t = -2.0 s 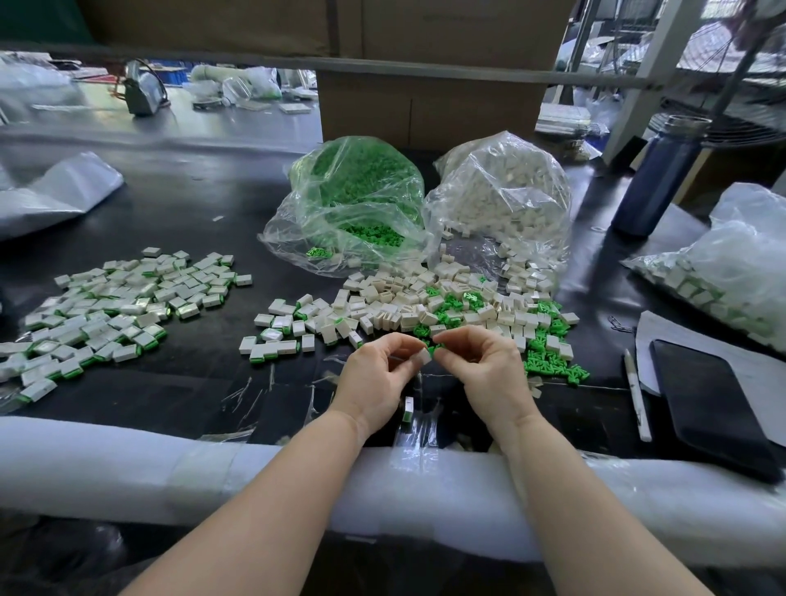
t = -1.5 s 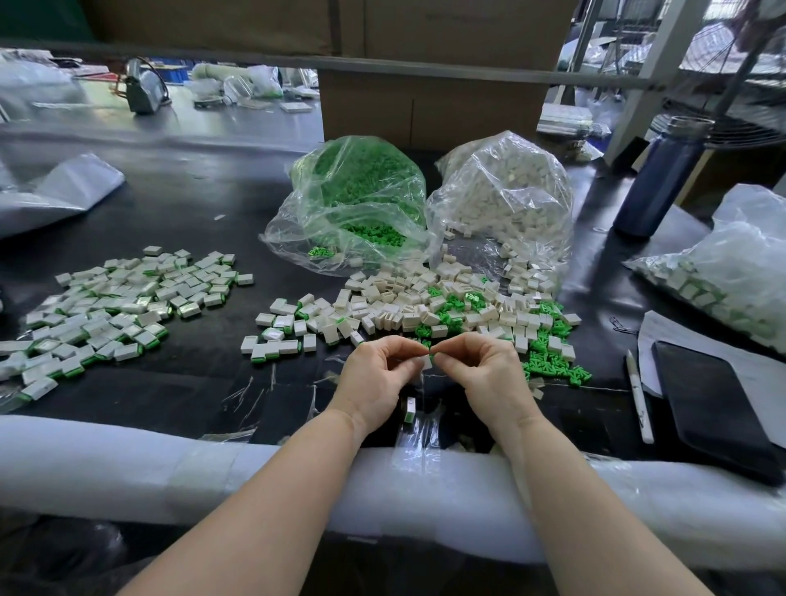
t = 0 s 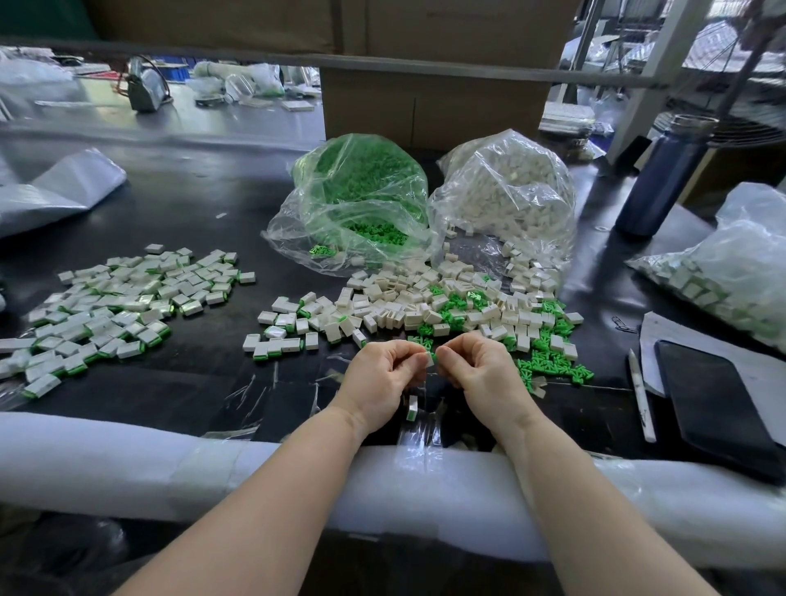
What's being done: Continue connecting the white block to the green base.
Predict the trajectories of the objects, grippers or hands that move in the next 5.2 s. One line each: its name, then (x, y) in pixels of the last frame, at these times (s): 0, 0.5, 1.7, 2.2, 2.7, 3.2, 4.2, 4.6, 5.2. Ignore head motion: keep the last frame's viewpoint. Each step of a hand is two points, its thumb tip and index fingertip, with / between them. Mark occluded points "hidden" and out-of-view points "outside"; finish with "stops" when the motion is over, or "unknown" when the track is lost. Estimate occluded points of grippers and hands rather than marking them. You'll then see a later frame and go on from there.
left hand: (426, 355)/(434, 356) (430, 364)/(434, 365) (427, 359)/(430, 361) (431, 365)/(434, 367) (436, 357)/(436, 350) (426, 361)/(433, 359) (438, 369)/(449, 363) stops
right hand: (434, 347)/(434, 357) (430, 360)/(430, 372) (432, 357)/(432, 364) (433, 361)/(433, 369) (432, 354)/(432, 356) (425, 357)/(428, 357) (425, 353)/(415, 360) stops

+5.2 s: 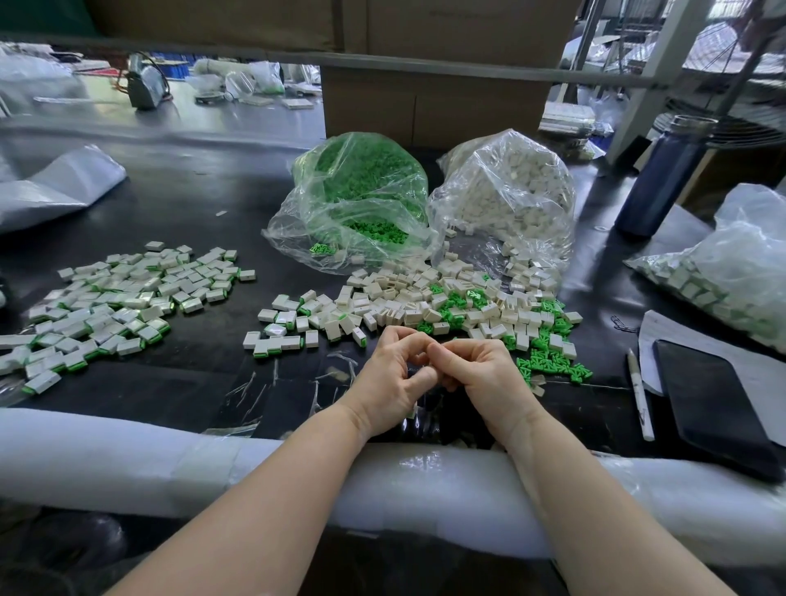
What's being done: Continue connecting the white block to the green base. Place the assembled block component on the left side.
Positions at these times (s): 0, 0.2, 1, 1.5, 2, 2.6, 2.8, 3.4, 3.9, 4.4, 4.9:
white and green assembled block: hidden (432, 353) (405, 344) hidden hidden hidden hidden (363, 332) stops
small white block: hidden hidden hidden (477, 335) (474, 335) (471, 348) (469, 348) (427, 354) (423, 355) (427, 356) (433, 356)
small green base: hidden hidden (468, 360) (468, 360) (468, 360) (468, 360) (468, 360) hidden hidden (454, 343) (443, 350)
left hand: (436, 366)/(449, 361) (436, 354)/(438, 352) (408, 339)/(413, 324) (391, 342)/(369, 318) (395, 348)/(369, 313) (411, 351)/(411, 336) (411, 352)/(414, 343) (431, 359)/(431, 335) (420, 355)/(423, 342) (430, 355)/(428, 347) (441, 354)/(441, 345)
right hand: (426, 346)/(416, 364) (436, 332)/(421, 345) (464, 334)/(463, 338) (497, 341)/(495, 331) (488, 345)/(471, 322) (486, 339)/(480, 327) (470, 336)/(467, 326) (428, 355)/(431, 350) (460, 347)/(467, 346) (458, 339)/(448, 326) (447, 346)/(440, 332)

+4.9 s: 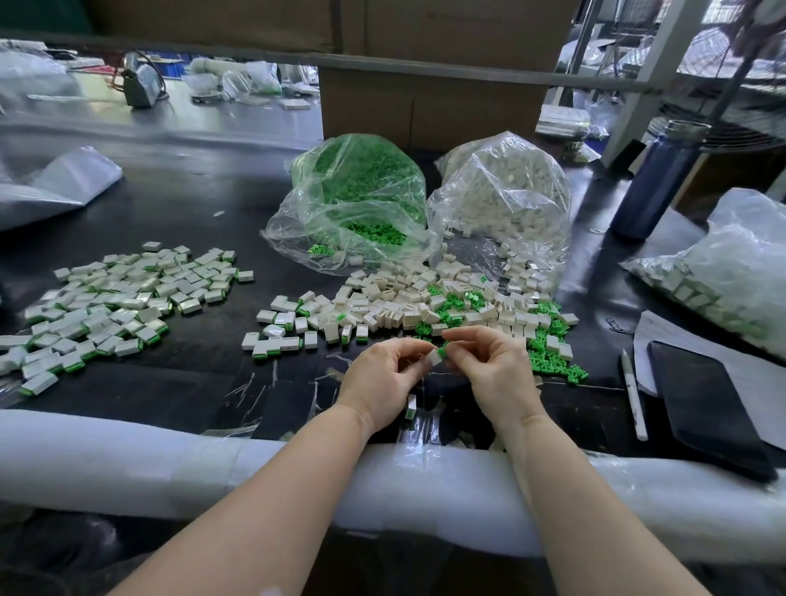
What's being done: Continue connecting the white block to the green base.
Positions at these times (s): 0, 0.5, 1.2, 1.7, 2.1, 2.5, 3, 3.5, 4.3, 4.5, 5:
small white block: (432, 358) (431, 355) (427, 356) (429, 358) (427, 367) (427, 372) (425, 357) (432, 350) stops
small green base: (442, 351) (439, 350) (434, 354) (436, 356) (433, 366) (434, 360) (436, 354) stops
left hand: (440, 356)/(440, 347) (434, 356)/(438, 349) (428, 354)/(437, 347) (426, 354)/(437, 348) (423, 361)/(436, 358) (424, 367)/(434, 361) (440, 367)/(440, 352) (430, 348)/(436, 345) (442, 362)/(436, 350) (435, 351)/(437, 339) (431, 351)/(435, 348)
right hand: (445, 347)/(439, 334) (439, 347)/(443, 343) (435, 350)/(435, 350) (437, 351)/(436, 349) (433, 363)/(435, 357) (431, 369)/(432, 364) (435, 351)/(434, 350) (440, 343)/(438, 348) (438, 344)/(436, 346) (439, 343)/(437, 342) (437, 344)/(435, 354)

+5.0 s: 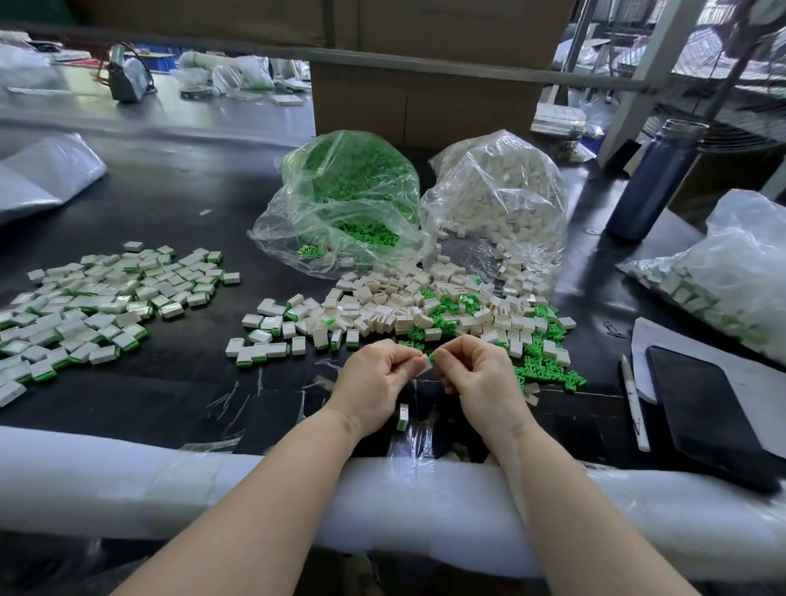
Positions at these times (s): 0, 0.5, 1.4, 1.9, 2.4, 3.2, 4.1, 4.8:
left hand: (424, 357)/(428, 354) (430, 359)/(437, 352) (437, 374)/(442, 364) (436, 379)/(442, 373) (438, 380)/(446, 372) (434, 378)/(445, 371) (426, 354)/(428, 349) (425, 360)/(429, 347)
right hand: (430, 350)/(428, 361) (423, 352)/(427, 358) (416, 356)/(406, 362) (418, 361)/(411, 369) (419, 361)/(413, 369) (418, 359)/(410, 370) (431, 344)/(423, 341) (433, 351)/(433, 354)

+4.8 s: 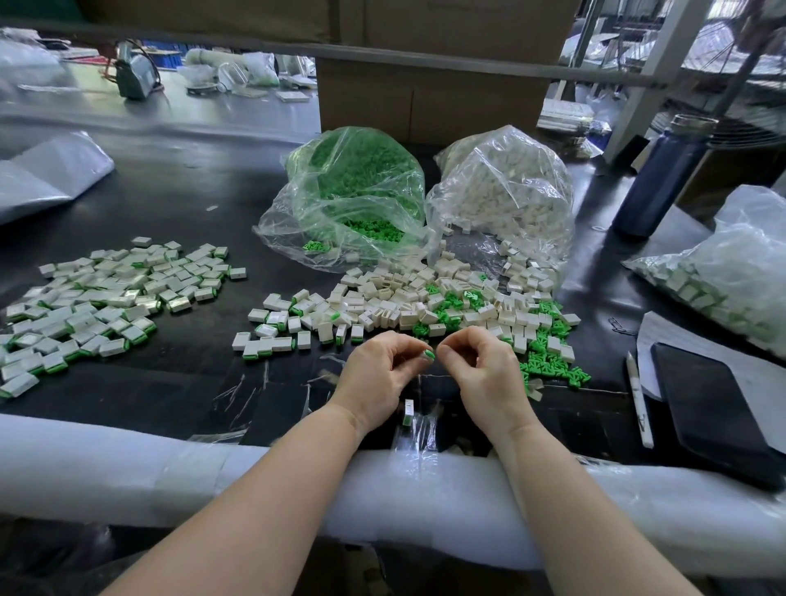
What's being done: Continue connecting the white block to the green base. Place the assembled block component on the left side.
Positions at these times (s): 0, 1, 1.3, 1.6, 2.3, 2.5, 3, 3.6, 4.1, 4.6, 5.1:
small white block: (426, 355) hidden hidden hidden (356, 335) stops
small white block: hidden (482, 354) (471, 360) (467, 359) (467, 359) (462, 360) (434, 354) (418, 354) (426, 353) (430, 357) (428, 359)
small green base: hidden (470, 369) (470, 369) (470, 369) (470, 369) (470, 367) (470, 364) (470, 359) (446, 344) (438, 353) (434, 357)
left hand: (429, 355)/(433, 342) (393, 343)/(377, 316) (388, 343)/(372, 320) (395, 344)/(383, 318) (415, 353)/(419, 334) (413, 352)/(417, 335) (419, 356)/(428, 328) (421, 349)/(422, 342) (427, 353)/(427, 351) (430, 358)/(433, 356) (424, 354)/(434, 350)
right hand: (437, 347)/(437, 349) (497, 346)/(483, 329) (491, 339)/(484, 333) (493, 343)/(490, 329) (470, 335)/(464, 332) (473, 342)/(472, 337) (426, 354)/(434, 346) (475, 353)/(466, 346) (446, 344)/(450, 337) (439, 348)/(440, 343) (433, 356)/(434, 352)

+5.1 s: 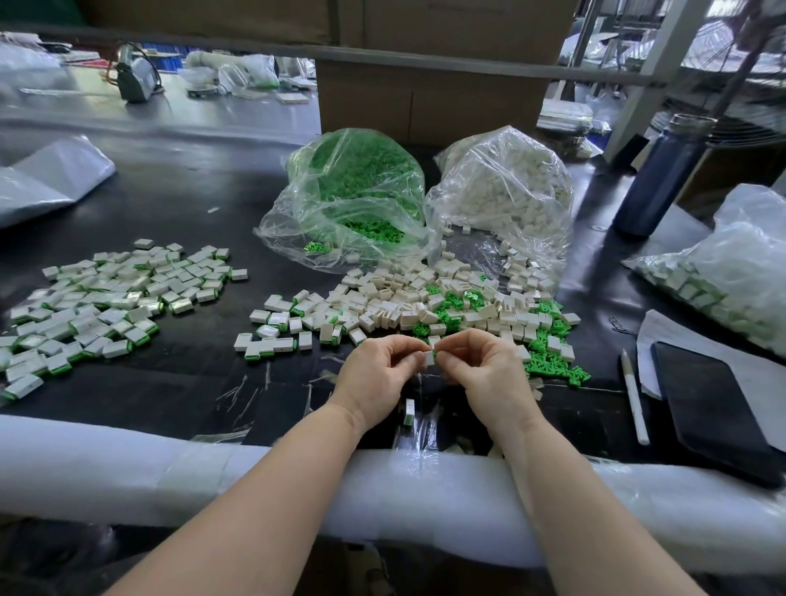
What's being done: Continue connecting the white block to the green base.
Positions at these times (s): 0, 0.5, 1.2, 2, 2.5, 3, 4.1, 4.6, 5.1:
left hand: (424, 354)/(435, 350) (425, 362)/(436, 360) (429, 348)/(435, 353) (433, 353)/(441, 349) (429, 356)/(432, 355) (441, 361)/(442, 352) (436, 372)/(447, 365) (435, 375)/(447, 366) (433, 357)/(433, 352)
right hand: (434, 355)/(434, 351) (428, 368)/(434, 360) (435, 347)/(435, 347) (429, 350)/(434, 352) (427, 352)/(425, 352) (428, 342)/(414, 343) (420, 349)/(409, 359) (421, 350)/(412, 364) (428, 352)/(429, 351)

